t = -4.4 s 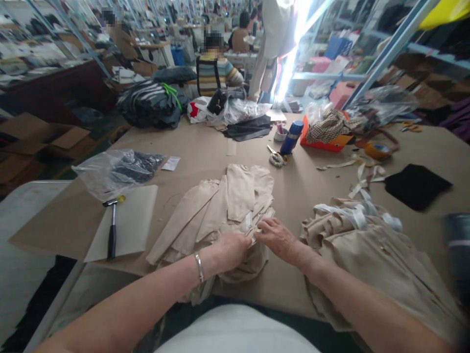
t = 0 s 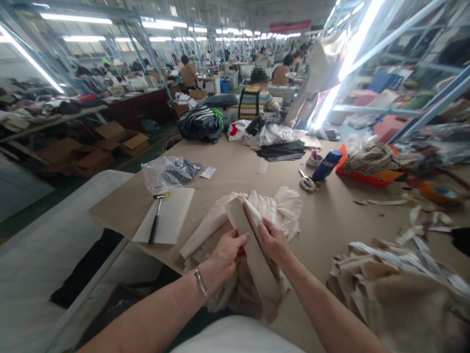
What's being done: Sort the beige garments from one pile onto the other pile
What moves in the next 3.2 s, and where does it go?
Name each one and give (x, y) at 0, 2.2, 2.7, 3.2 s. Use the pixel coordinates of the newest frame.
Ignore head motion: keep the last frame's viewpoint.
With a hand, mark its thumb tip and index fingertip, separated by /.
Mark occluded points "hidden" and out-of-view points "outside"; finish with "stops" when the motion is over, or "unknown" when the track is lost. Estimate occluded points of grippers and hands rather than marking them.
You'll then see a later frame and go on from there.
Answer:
beige garment: (256, 255) (373, 290) outside outside
left hand: (252, 233)/(249, 233) (271, 206)/(274, 210) (260, 242)/(263, 240) (247, 233)/(245, 238)
right hand: (259, 225)/(255, 221) (396, 248)/(384, 230) (424, 296)/(417, 279) (270, 237)/(263, 233)

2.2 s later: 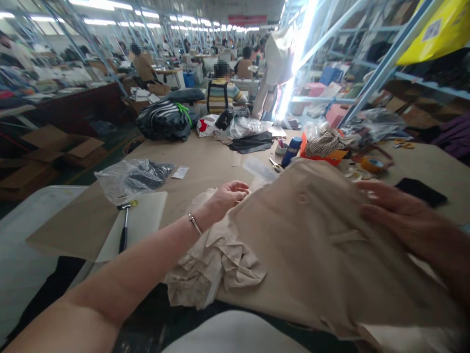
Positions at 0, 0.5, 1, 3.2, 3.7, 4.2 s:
beige garment: (323, 245) (372, 284) (372, 284) (372, 284) (372, 284) hidden
beige garment: hidden (241, 217) (237, 219) (259, 276) (283, 228) (393, 271)
beige garment: hidden hidden hidden hidden (223, 228) (234, 225)
left hand: (240, 194)/(244, 197) (239, 230)/(241, 229) (223, 225)/(222, 229) (253, 220)/(256, 213) (202, 225)/(203, 227) (218, 223)/(217, 224)
right hand: (333, 207)/(326, 196) (360, 241)/(355, 230) (246, 224)/(241, 222) (292, 236)/(287, 241) (327, 216)/(323, 224) (462, 255)/(469, 261)

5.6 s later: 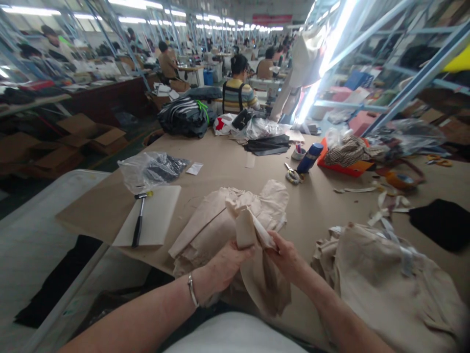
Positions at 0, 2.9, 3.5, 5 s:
beige garment: (257, 255) (350, 256) stops
beige garment: hidden (213, 233) (214, 227) (194, 234)
left hand: (261, 255)/(265, 254) (191, 211)/(192, 208) (209, 228)/(212, 227) (187, 216)/(195, 214)
right hand: (268, 249)/(262, 241) (236, 225)/(237, 226) (211, 225)/(212, 214) (191, 230)/(194, 225)

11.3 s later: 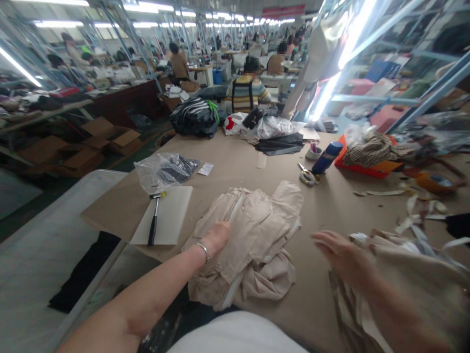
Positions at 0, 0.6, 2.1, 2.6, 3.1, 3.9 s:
beige garment: (239, 233) (252, 227) (290, 264) (343, 268) (388, 272) (388, 272)
left hand: (224, 232)/(226, 233) (243, 243)/(242, 233) (262, 224)/(262, 232) (248, 212)/(249, 212) (221, 243)/(220, 242) (175, 220)/(179, 213)

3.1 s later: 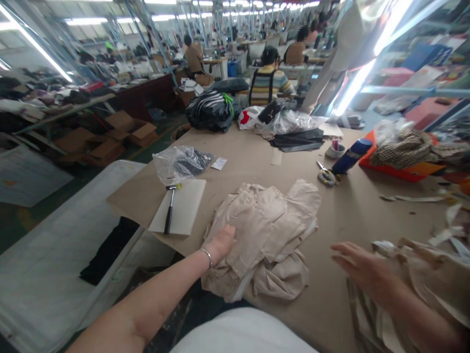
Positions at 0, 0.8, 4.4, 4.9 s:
beige garment: (253, 230) (253, 230) (336, 233) hidden
left hand: (234, 238)/(234, 237) (191, 212)/(194, 205) unknown
right hand: (319, 252)/(315, 248) (243, 231)/(234, 229) (413, 244)/(400, 241) unknown

